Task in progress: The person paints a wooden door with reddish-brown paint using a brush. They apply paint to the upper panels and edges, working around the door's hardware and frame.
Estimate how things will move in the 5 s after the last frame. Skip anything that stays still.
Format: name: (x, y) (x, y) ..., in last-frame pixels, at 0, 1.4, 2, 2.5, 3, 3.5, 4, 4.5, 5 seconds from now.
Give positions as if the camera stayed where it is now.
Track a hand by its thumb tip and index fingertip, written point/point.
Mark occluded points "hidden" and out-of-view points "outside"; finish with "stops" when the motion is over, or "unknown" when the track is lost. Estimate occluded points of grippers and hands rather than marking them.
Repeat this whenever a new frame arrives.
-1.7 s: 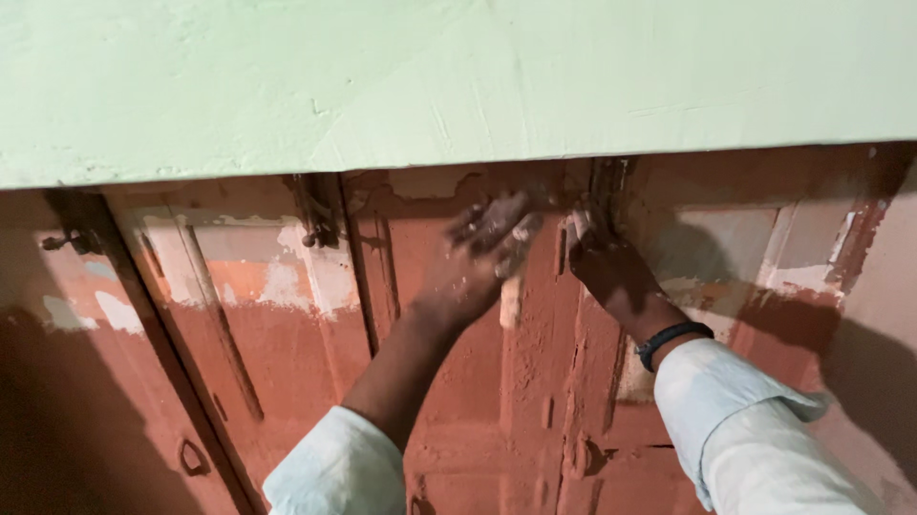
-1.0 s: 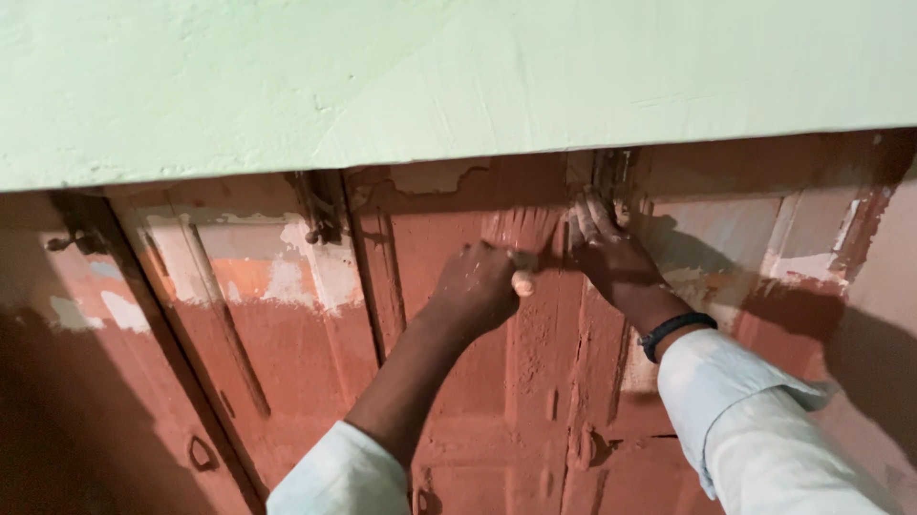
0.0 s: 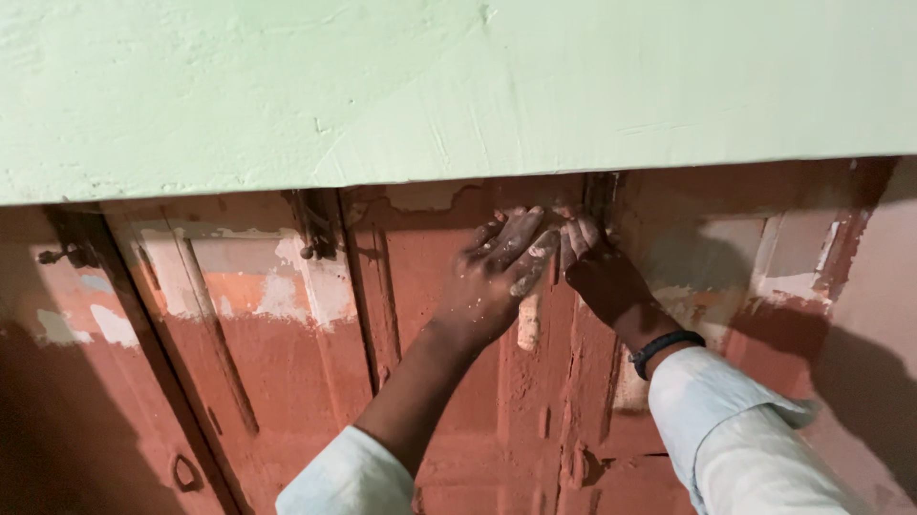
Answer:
wooden-handled paintbrush: (534, 265) (502, 278) (458, 266) (444, 260) (417, 248) (320, 231) (408, 227) (394, 244) (310, 254)
left hand: (522, 262)/(556, 240) (500, 287)/(516, 274) (456, 270)/(478, 245) (441, 273)/(455, 255) (435, 250)/(438, 239) (328, 221)/(330, 207) (405, 237)/(408, 220) (418, 235)/(413, 223) (322, 241)/(320, 227)
right hand: (578, 256)/(565, 225) (576, 263)/(563, 227) (596, 276)/(575, 245) (597, 282)/(582, 260) (602, 277)/(570, 234) (593, 259)/(574, 227) (602, 287)/(577, 256) (605, 275)/(591, 267) (594, 259)/(576, 227)

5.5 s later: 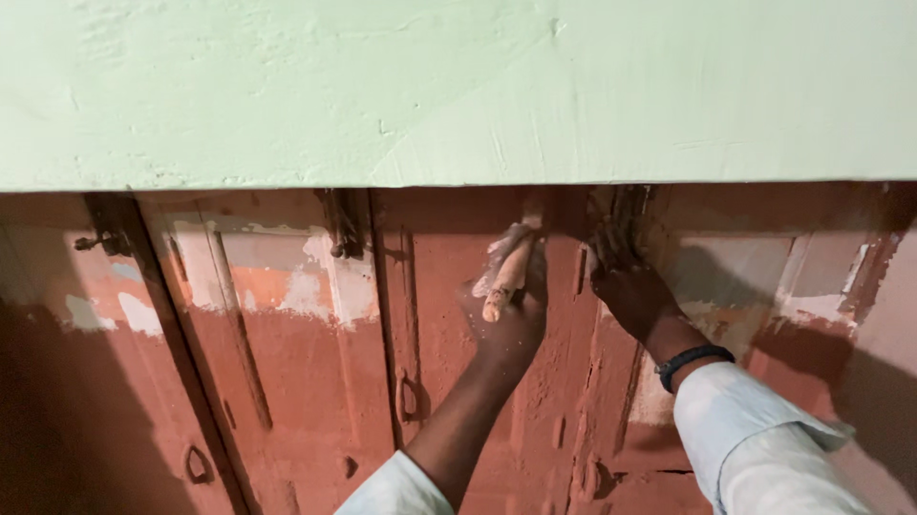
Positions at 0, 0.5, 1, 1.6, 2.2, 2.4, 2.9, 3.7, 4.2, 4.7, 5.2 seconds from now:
wooden-handled paintbrush: (519, 253) (359, 257) (382, 263) (365, 277) (386, 271) (389, 291) (378, 317) (397, 357) (397, 367) (398, 290) (539, 296)
left hand: (528, 250)/(529, 238) (371, 246)/(370, 235) (389, 281)/(388, 261) (384, 278)/(374, 294) (391, 284)/(401, 265) (390, 315)/(396, 302) (381, 320)/(395, 306) (397, 372)/(407, 363) (389, 372)/(407, 365) (401, 309)/(401, 276) (546, 305)/(554, 296)

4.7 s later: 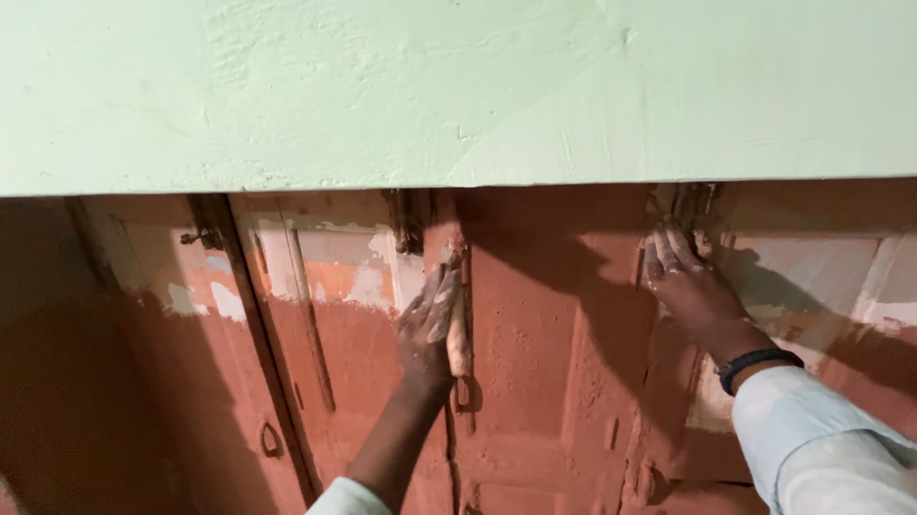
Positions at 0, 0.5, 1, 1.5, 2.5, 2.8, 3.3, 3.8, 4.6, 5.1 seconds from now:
wooden-handled paintbrush: (453, 286) (592, 296) (465, 285) (542, 338) (466, 287) (459, 380) (476, 398) (481, 277) (534, 385) (562, 276)
left hand: (456, 305)/(456, 272) (599, 305)/(608, 296) (463, 285)/(465, 276) (562, 340)/(555, 308) (460, 318)/(489, 291) (455, 404)/(487, 383) (473, 417)/(488, 401) (479, 292)/(502, 266) (525, 395)/(549, 385) (555, 291)/(582, 262)

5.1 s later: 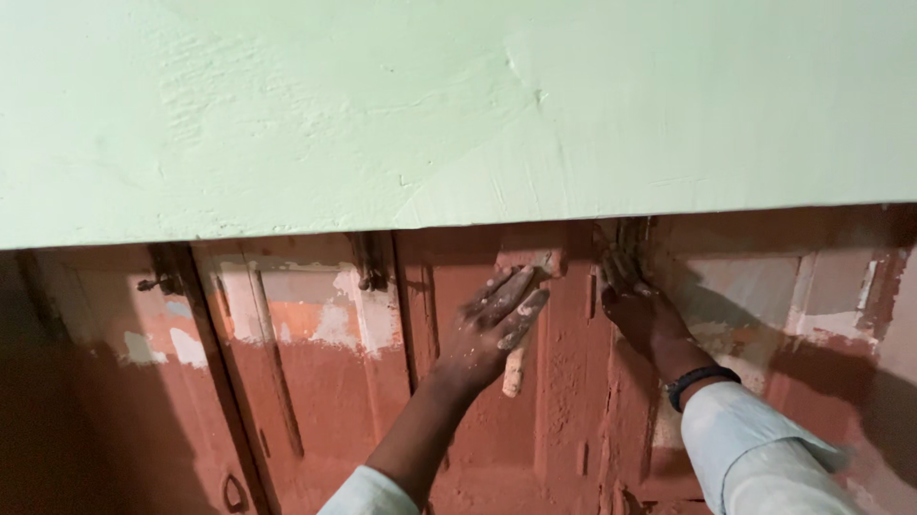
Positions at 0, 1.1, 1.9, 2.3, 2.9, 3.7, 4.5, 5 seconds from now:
wooden-handled paintbrush: (524, 303) (533, 390) (573, 333) (588, 312) (585, 323) (577, 275) (588, 307) (592, 348)
left hand: (519, 319)/(542, 289) (522, 417)/(547, 390) (570, 352)/(600, 326) (593, 329)/(601, 302) (586, 350)/(587, 345) (584, 280)/(574, 279) (581, 306)/(604, 284) (586, 357)/(601, 361)
right hand: (625, 308)/(608, 282) (615, 315)/(594, 283) (639, 314)/(664, 245) (641, 287)/(660, 238) (645, 305)/(654, 248) (641, 304)/(660, 228) (640, 319)/(658, 238) (630, 322)/(663, 239)

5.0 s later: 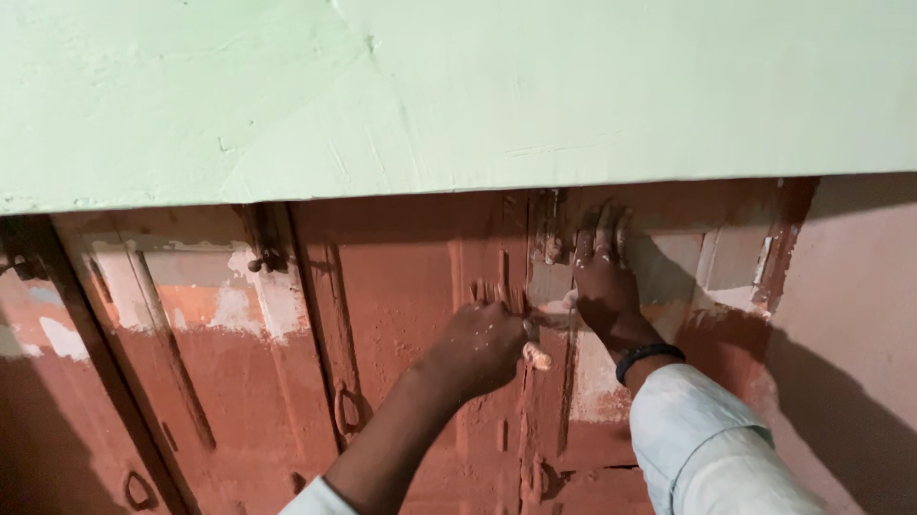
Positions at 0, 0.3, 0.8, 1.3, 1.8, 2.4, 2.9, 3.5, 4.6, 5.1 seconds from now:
wooden-handled paintbrush: (516, 326) (515, 318) (499, 271) (507, 358) (493, 296) (508, 342) (489, 278) (500, 378) (498, 320) (503, 470)
left hand: (509, 335)/(525, 339) (506, 329)/(528, 326) (497, 267)/(523, 239) (500, 375)/(520, 368) (488, 294)/(515, 268) (503, 361)/(514, 354) (484, 272)/(518, 251) (494, 397)/(524, 379) (492, 326)/(520, 295) (505, 490)/(517, 468)
right hand: (559, 299)/(589, 216) (567, 299)/(587, 222) (565, 299)/(595, 205) (566, 305)/(592, 219) (571, 293)/(590, 209) (568, 302)/(594, 207) (573, 292)/(595, 211) (567, 303)/(592, 211) (579, 289)/(592, 207) (568, 302)/(587, 226)

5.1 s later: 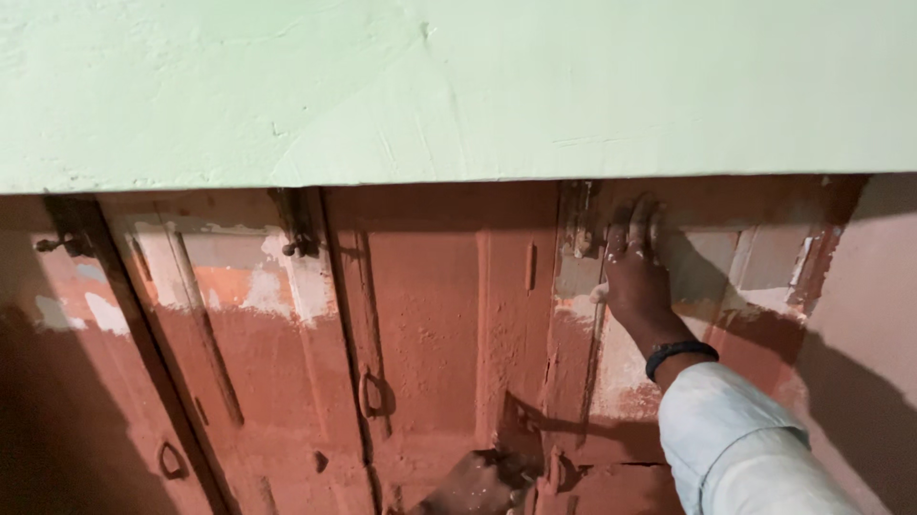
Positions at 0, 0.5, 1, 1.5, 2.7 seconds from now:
wooden-handled paintbrush: (519, 461) (514, 372) (488, 355) (429, 382) (350, 333)
left hand: (520, 480)/(533, 460) (519, 383)/(541, 355) (483, 383)/(500, 361) (415, 385)/(448, 374) (337, 345)/(364, 319)
right hand: (591, 297)/(614, 221) (601, 292)/(622, 214) (599, 296)/(626, 233) (608, 292)/(636, 227) (603, 282)/(658, 211)

